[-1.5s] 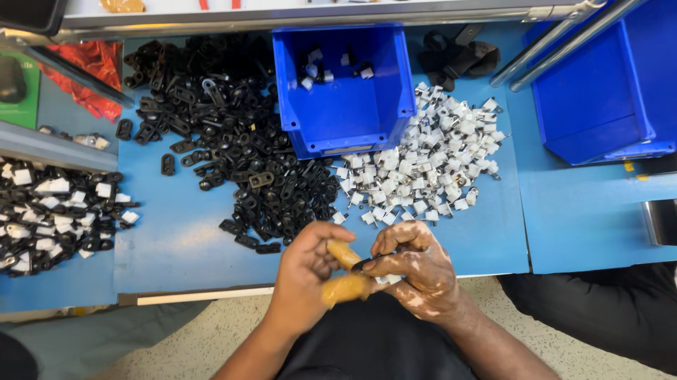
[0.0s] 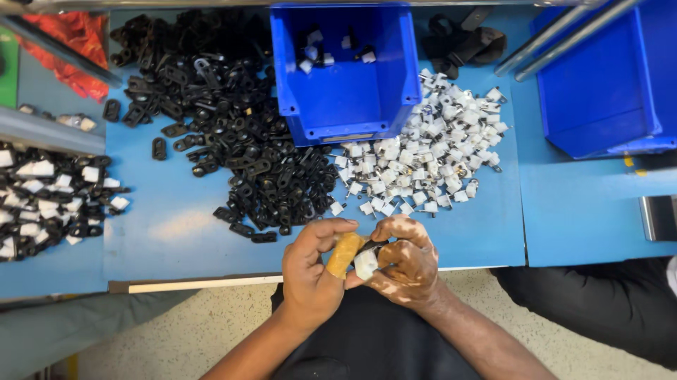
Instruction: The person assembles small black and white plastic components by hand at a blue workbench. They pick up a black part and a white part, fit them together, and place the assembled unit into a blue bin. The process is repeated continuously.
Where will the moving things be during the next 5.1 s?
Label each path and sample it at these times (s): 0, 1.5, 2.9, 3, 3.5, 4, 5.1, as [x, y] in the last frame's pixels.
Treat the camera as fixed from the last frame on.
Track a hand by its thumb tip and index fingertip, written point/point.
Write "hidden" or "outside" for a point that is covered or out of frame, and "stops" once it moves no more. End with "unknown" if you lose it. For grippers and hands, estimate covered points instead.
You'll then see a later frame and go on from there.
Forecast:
black plastic tab 2: hidden [326, 220] [358, 231] [360, 229] [364, 227] [367, 243] [373, 234]
white plastic clip 2: hidden [367, 291] [369, 232] [371, 229] [375, 229] [390, 261] [370, 263]
left hand: [352, 245]/[350, 217] [318, 218]/[324, 199] [353, 248]/[350, 223] [354, 247]/[352, 224] [361, 236]/[349, 207] [352, 249]/[347, 229] [367, 241]/[362, 208]
right hand: [349, 279]/[381, 261] [372, 293]/[359, 280] [368, 239]/[372, 217] [367, 242]/[374, 217] [368, 248]/[378, 222] [364, 262]/[370, 252] [351, 274]/[380, 245]

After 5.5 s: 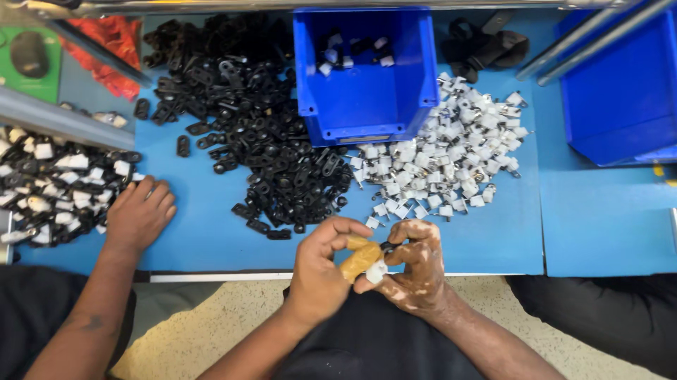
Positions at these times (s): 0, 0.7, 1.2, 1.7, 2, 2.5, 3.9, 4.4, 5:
black plastic tab 2: [387, 250] [392, 110] hidden hidden hidden hidden hidden hidden hidden
white plastic clip 2: [376, 272] [390, 129] hidden hidden hidden hidden hidden hidden hidden
black plastic tab 3: hidden hidden [334, 200] [362, 230] [364, 230] [388, 248] [369, 243] [374, 248] [365, 248]
white plastic clip 3: hidden hidden [380, 216] [383, 231] [385, 233] [388, 231] [381, 243] [387, 241] [389, 260]
left hand: [371, 251]/[370, 230] [336, 238]/[333, 221] [336, 201]/[339, 188] [353, 223]/[366, 236] [352, 221]/[365, 234] [372, 250]/[372, 223] [366, 256]/[366, 229] [370, 239]/[360, 216] [359, 255]/[350, 235]
right hand: [358, 288]/[392, 258] [394, 216]/[423, 168] [389, 220]/[378, 210] [385, 234]/[385, 221] [394, 239]/[387, 228] [396, 237]/[393, 212] [379, 257]/[394, 231] [373, 252]/[389, 229] [371, 271]/[377, 253]

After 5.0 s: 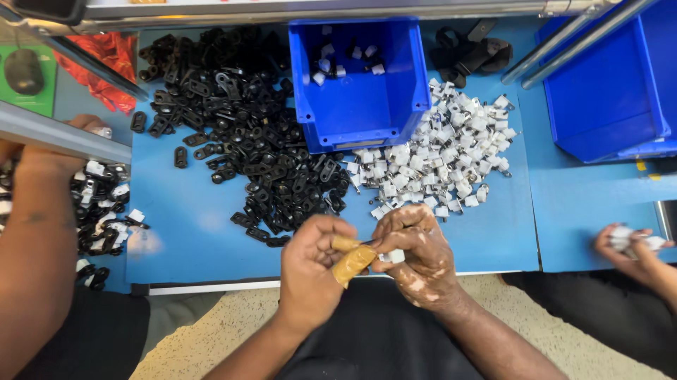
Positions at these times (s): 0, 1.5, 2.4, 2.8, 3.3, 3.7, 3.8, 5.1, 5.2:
white plastic clip 3: [392, 255] [378, 260] hidden hidden hidden hidden hidden hidden hidden
black plastic tab 4: hidden hidden [345, 183] [334, 217] [349, 228] [359, 240] [356, 236] [371, 244] [376, 240]
white plastic clip 4: hidden hidden hidden [378, 212] [394, 228] [379, 229] [379, 233] [392, 241] [399, 249]
left hand: [363, 252]/[353, 233] [356, 244]/[355, 227] [346, 205]/[348, 194] [332, 210]/[339, 198] [342, 219]/[350, 212] [352, 226]/[363, 230] [350, 226]/[362, 232] [363, 240]/[358, 219] [364, 244]/[357, 220]
right hand: [375, 267]/[380, 249] [360, 280]/[389, 245] [387, 220]/[376, 205] [388, 222]/[377, 202] [393, 235]/[388, 217] [382, 234]/[382, 221] [383, 236]/[380, 224] [375, 258]/[390, 231] [372, 261]/[387, 240]

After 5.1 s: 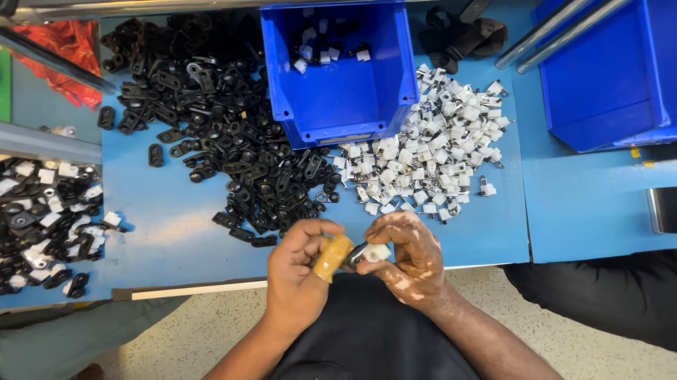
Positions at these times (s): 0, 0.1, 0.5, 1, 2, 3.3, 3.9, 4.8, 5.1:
black plastic tab 4: [355, 254] [361, 250] [342, 241] [355, 246] [360, 55] [361, 77] stops
white plastic clip 4: [377, 252] [384, 261] [366, 261] [358, 269] [361, 69] stops
black plastic tab 5: hidden hidden hidden hidden hidden [333, 254] [362, 244] [343, 260] [350, 258]
white plastic clip 5: hidden hidden hidden hidden hidden [372, 262] [377, 230] [362, 251] [360, 251]
left hand: [346, 251]/[342, 228] [348, 255]/[340, 229] [343, 256]/[329, 230] [337, 257]/[335, 236] [321, 215]/[315, 202] [334, 247]/[337, 236] [351, 270]/[362, 234] [336, 243]/[352, 245] [343, 250]/[349, 237]
right hand: [359, 270]/[374, 242] [356, 275]/[371, 253] [350, 267]/[356, 249] [343, 291]/[360, 263] [379, 215]/[401, 175] [372, 271]/[367, 259] [376, 240]/[379, 223] [366, 255]/[366, 244] [368, 257]/[364, 242]

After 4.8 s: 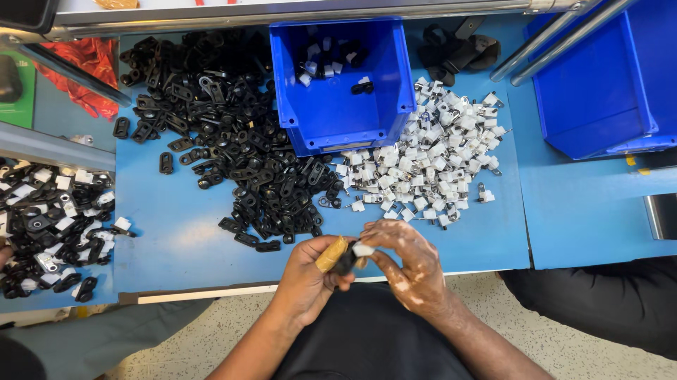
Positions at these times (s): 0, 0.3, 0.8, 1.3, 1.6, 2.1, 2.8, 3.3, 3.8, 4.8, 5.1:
black plastic tab 5: [345, 260] [352, 257] [359, 246] [358, 259] [367, 263] [361, 234] [360, 249] [358, 243] [350, 258] [355, 244] [355, 74]
white plastic clip 5: [363, 249] [361, 248] [367, 238] [370, 248] [376, 252] [371, 241] [385, 254] [378, 253] [357, 272] [359, 256] [344, 77]
left hand: [338, 243]/[354, 246] [345, 250]/[351, 237] [350, 248]/[357, 225] [352, 252]/[360, 238] [359, 259]/[364, 239] [351, 250]/[349, 219] [352, 256]/[346, 231] [347, 252]/[339, 232] [345, 258]/[345, 226] [305, 222]/[309, 201] [319, 226]/[318, 213]
right hand: [367, 253]/[367, 242] [368, 255]/[365, 240] [368, 253]/[374, 230] [374, 255]/[371, 240] [384, 255]/[374, 242] [369, 252]/[378, 230] [363, 263]/[370, 243] [358, 258]/[364, 244] [348, 284]/[361, 255] [358, 270]/[357, 243] [375, 214]/[385, 189]

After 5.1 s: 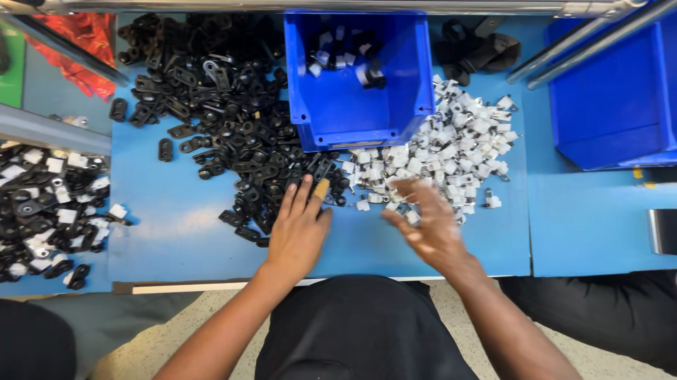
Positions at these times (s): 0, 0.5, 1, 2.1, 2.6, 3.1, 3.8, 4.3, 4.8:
black plastic tab 5: [374, 72] [328, 116] stops
white plastic clip 5: [363, 75] [335, 119] stops
black plastic tab 6: hidden [326, 201] [350, 227] [361, 238] [365, 256] [374, 259] [372, 236] [391, 252] [382, 258]
white plastic clip 6: hidden [382, 207] [400, 228] [373, 240] [377, 257] [392, 258] [395, 254] [379, 276] [379, 267]
left hand: [325, 226]/[324, 214] [332, 211]/[333, 197] [356, 222]/[358, 207] [361, 257]/[361, 232] [366, 261]/[371, 236] [370, 262]/[365, 231] [365, 254]/[356, 228] [369, 260]/[367, 236] [349, 244]/[343, 221]
right hand: [384, 219]/[396, 193] [382, 210]/[378, 203] [399, 234]/[402, 218] [374, 256]/[380, 230] [374, 272]/[387, 244] [384, 276]/[404, 249] [380, 270]/[383, 246] [360, 296]/[391, 264] [370, 274]/[375, 248]

